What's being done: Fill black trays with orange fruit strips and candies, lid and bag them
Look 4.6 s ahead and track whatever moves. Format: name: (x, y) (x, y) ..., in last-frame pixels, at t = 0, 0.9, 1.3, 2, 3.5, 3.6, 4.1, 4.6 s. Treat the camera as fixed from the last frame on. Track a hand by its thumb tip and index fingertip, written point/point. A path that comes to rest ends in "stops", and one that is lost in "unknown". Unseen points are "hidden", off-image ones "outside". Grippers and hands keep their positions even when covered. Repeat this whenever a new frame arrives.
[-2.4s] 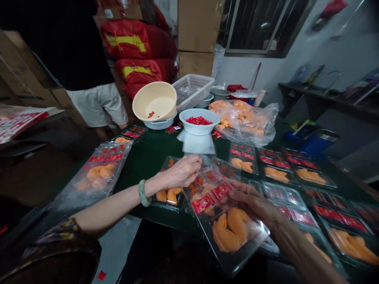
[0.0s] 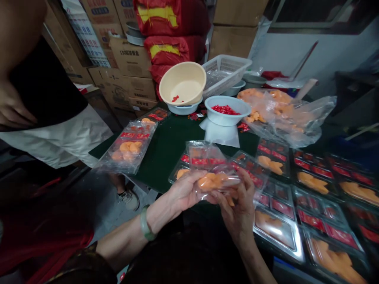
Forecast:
black lidded tray of fruit strips: (213, 177) (149, 128) (136, 137) (128, 140) stops
black lidded tray of fruit strips: (183, 167) (183, 167) (183, 167) (183, 167) (268, 175) (263, 173) (243, 170) (249, 212)
clear plastic bag: (207, 162) (148, 124) (136, 135) (126, 144) stops
clear plastic bag: hidden hidden hidden hidden (225, 133) (226, 134) (231, 134) (223, 157)
left hand: (209, 173)/(213, 173) (134, 137)/(134, 149) (96, 155)/(98, 149) unknown
right hand: (216, 190)/(222, 185) (153, 142)/(149, 151) (137, 153)/(129, 157) (168, 157)/(164, 148) (281, 163)/(274, 159) (275, 160)/(270, 157) (245, 151)/(238, 150) (250, 184)/(237, 167)

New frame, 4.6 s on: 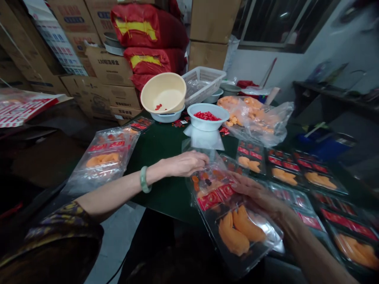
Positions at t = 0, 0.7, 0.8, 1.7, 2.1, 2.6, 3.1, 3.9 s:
black lidded tray of fruit strips: (230, 213) (228, 217) (230, 215) (173, 172) (170, 166) (166, 161) (170, 157) (170, 157)
clear plastic bag: (204, 162) (210, 165) (211, 167) (171, 151) (168, 151) (164, 152) (173, 153) (173, 154)
left hand: (206, 168)/(205, 173) (188, 170)/(186, 176) (184, 172)/(186, 177) (151, 170)/(154, 171) (153, 173)/(157, 175) (153, 180)/(155, 184) (149, 183)/(152, 182) (144, 183)/(148, 173)
right hand: (229, 185)/(218, 170) (227, 194)/(221, 175) (227, 194)/(223, 177) (175, 164)/(183, 157) (169, 191)/(168, 175) (166, 184)/(165, 170) (161, 179)/(164, 177) (161, 171)/(159, 170)

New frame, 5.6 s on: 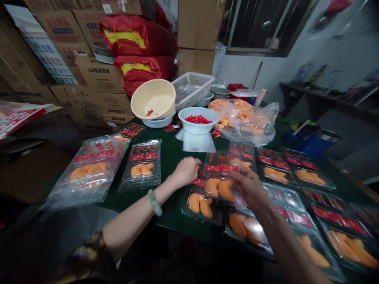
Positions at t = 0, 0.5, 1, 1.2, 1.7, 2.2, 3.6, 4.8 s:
black lidded tray of fruit strips: (220, 178) (250, 195) (229, 192) (214, 208) (217, 262) (221, 251) (195, 220) (143, 168)
clear plastic bag: hidden (200, 143) (201, 144) (205, 157) (206, 171) (194, 174) (184, 179) (143, 164)
left hand: (197, 166)/(201, 167) (196, 152)/(197, 154) (201, 142)/(197, 146) (203, 158)/(195, 160) (200, 180)/(188, 185) (202, 201)/(202, 208) (163, 197)/(162, 199) (129, 184)/(137, 184)
right hand: (227, 172)/(234, 170) (259, 184)/(262, 178) (235, 174)/(229, 170) (220, 181)/(214, 179) (222, 229)/(214, 219) (225, 227)/(219, 197) (207, 207)/(212, 199) (148, 185)/(149, 176)

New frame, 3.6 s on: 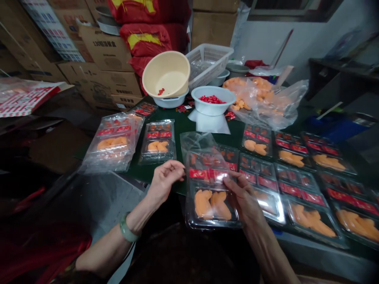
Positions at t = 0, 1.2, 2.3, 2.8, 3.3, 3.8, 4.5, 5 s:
black lidded tray of fruit strips: (211, 189) (163, 144) (157, 139) stops
black lidded tray of fruit strips: (229, 160) (229, 160) (229, 160) (215, 167) (202, 167) (238, 167) (255, 172) (240, 189)
clear plastic bag: (201, 154) (159, 140) stops
clear plastic bag: hidden hidden hidden hidden hidden hidden (213, 122) (226, 141)
left hand: (184, 167)/(182, 170) (149, 157)/(155, 157) (182, 162)/(181, 165) (213, 171)/(215, 163) (197, 173)/(199, 163) (209, 134)/(206, 135) (215, 122)/(207, 126) (221, 150)/(212, 152)
right hand: (226, 178)/(229, 173) (166, 159)/(166, 151) (198, 138)/(196, 136) (230, 167)/(228, 166) (209, 159)/(210, 162) (242, 156)/(245, 156) (260, 160)/(253, 161) (236, 171)/(230, 165)

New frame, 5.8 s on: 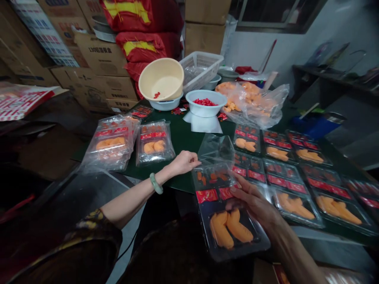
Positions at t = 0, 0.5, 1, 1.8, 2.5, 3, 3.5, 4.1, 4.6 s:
black lidded tray of fruit strips: (224, 213) (214, 206) (195, 201) (199, 168) (193, 166) (193, 157) (193, 163) (194, 146) (171, 135)
clear plastic bag: (216, 154) (209, 160) (197, 164) (199, 154) (194, 159) (193, 154) (193, 164) (199, 150) (175, 138)
left hand: (200, 163)/(195, 167) (192, 178)/(196, 176) (178, 185)/(185, 183) (192, 175)/(194, 178) (177, 178)/(179, 183) (180, 185)/(183, 191) (188, 170)/(184, 174) (188, 154)/(187, 156) (163, 141)/(164, 141)
right hand: (229, 188)/(228, 171) (224, 188)/(228, 179) (203, 181)/(209, 176) (201, 185)/(206, 174) (196, 184)/(202, 187) (190, 171)/(193, 170) (198, 173)/(199, 182) (238, 170)/(233, 167) (164, 166)/(162, 173)

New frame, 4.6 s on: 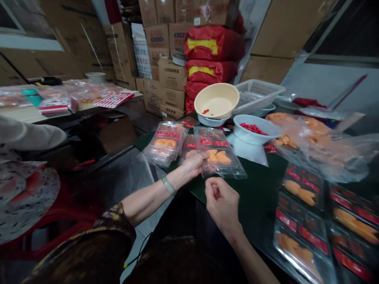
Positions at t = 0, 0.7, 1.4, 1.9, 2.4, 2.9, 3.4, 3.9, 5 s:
black lidded tray of fruit strips: (216, 151) (193, 148) (195, 144) stops
black lidded tray of fruit strips: (302, 241) (302, 241) (287, 218) (276, 210) (283, 218) (287, 226) (285, 274) outside (253, 229)
clear plastic bag: (219, 155) (193, 150) (195, 147) stops
clear plastic bag: hidden hidden hidden hidden hidden (257, 152) (267, 184) (267, 192) (252, 189)
left hand: (210, 154)/(212, 155) (195, 174)/(202, 181) (267, 243)/(280, 229) (257, 213)/(261, 204) unknown
right hand: (213, 179)/(208, 185) (202, 159)/(206, 150) (298, 234)/(303, 228) (279, 204)/(281, 210) (290, 209)/(288, 217) (293, 210)/(283, 209) (287, 243)/(277, 236) (291, 253)/(281, 229) (252, 250)/(259, 224)

